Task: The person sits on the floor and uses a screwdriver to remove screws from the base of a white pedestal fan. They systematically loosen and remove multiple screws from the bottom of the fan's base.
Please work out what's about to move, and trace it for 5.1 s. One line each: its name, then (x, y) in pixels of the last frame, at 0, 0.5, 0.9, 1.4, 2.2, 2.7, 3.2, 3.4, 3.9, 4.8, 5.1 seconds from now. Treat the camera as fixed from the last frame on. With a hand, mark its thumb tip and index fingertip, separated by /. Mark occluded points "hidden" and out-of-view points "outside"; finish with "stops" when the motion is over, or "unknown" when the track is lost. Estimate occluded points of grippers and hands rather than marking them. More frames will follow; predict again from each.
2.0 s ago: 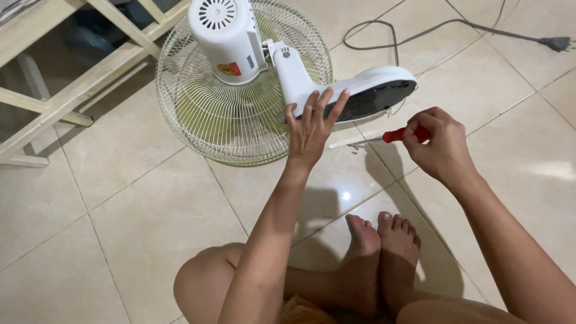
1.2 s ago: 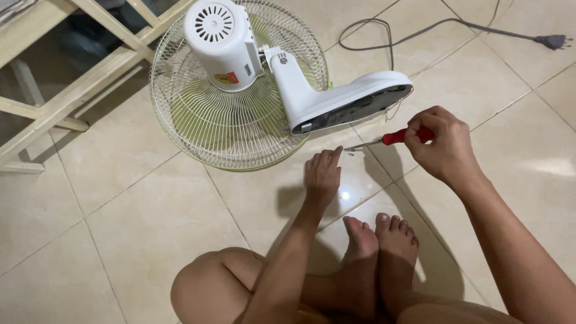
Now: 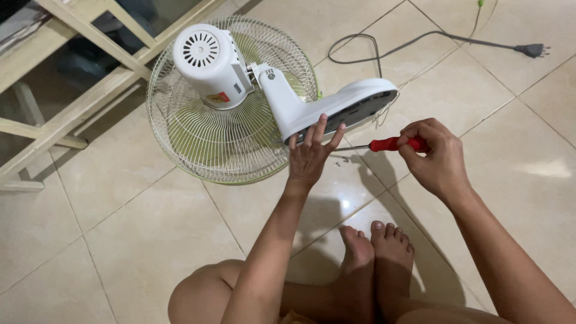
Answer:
white fan with green blades and black-bottomed base: (252, 97) (252, 101) (254, 84) (248, 79) (246, 78) (246, 78) (247, 79) (246, 79) (246, 80) (243, 84) (243, 85)
red-handled screwdriver: (382, 145) (384, 139) (408, 125) (381, 117) (379, 123) (373, 125) (372, 125) (374, 121) (375, 123) (373, 131) (364, 133)
left hand: (315, 139)/(340, 125) (304, 116)/(315, 97) (289, 110)/(278, 49) (267, 78)/(237, 21) (257, 90)/(260, 24) (257, 92)/(262, 26) (259, 94)/(266, 29) (262, 95)/(266, 30) (261, 95)/(262, 30) (268, 101)/(269, 41) (267, 102)/(271, 43)
right hand: (405, 144)/(403, 142) (409, 141)/(407, 139) (432, 138)/(456, 124) (395, 136)/(418, 127) (396, 140)/(416, 131) (388, 146)/(405, 136) (383, 144)/(403, 126) (390, 150)/(424, 111) (394, 154)/(398, 126) (399, 152)/(422, 133) (381, 159)/(387, 141)

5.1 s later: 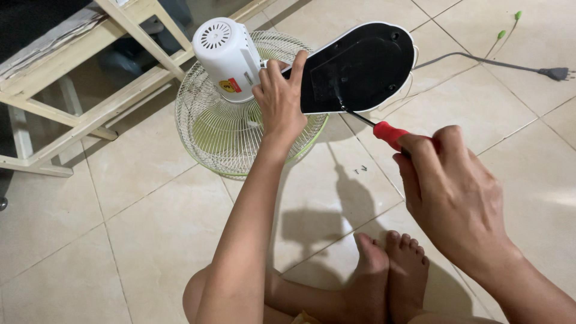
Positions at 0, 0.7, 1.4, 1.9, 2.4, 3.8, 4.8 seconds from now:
right hand: (403, 160)/(410, 143) (395, 171)/(389, 154) (401, 162)/(406, 143) (371, 177)/(409, 112) (404, 177)/(382, 166) (403, 175)/(383, 170) (388, 155)/(425, 122)

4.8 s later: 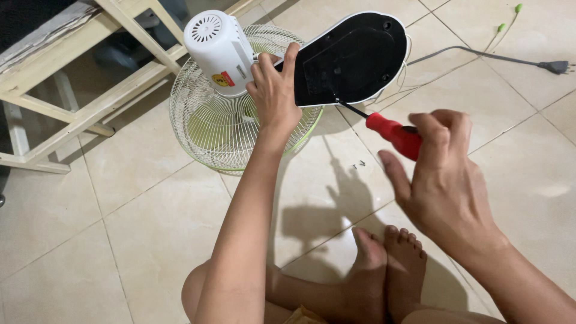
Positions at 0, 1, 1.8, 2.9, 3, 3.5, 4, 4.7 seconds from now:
right hand: (385, 150)/(422, 116) (407, 167)/(383, 162) (384, 152)/(410, 112) (395, 174)/(378, 159) (404, 176)/(375, 160) (393, 164)/(386, 152) (373, 164)/(415, 118) (378, 156)/(414, 127)

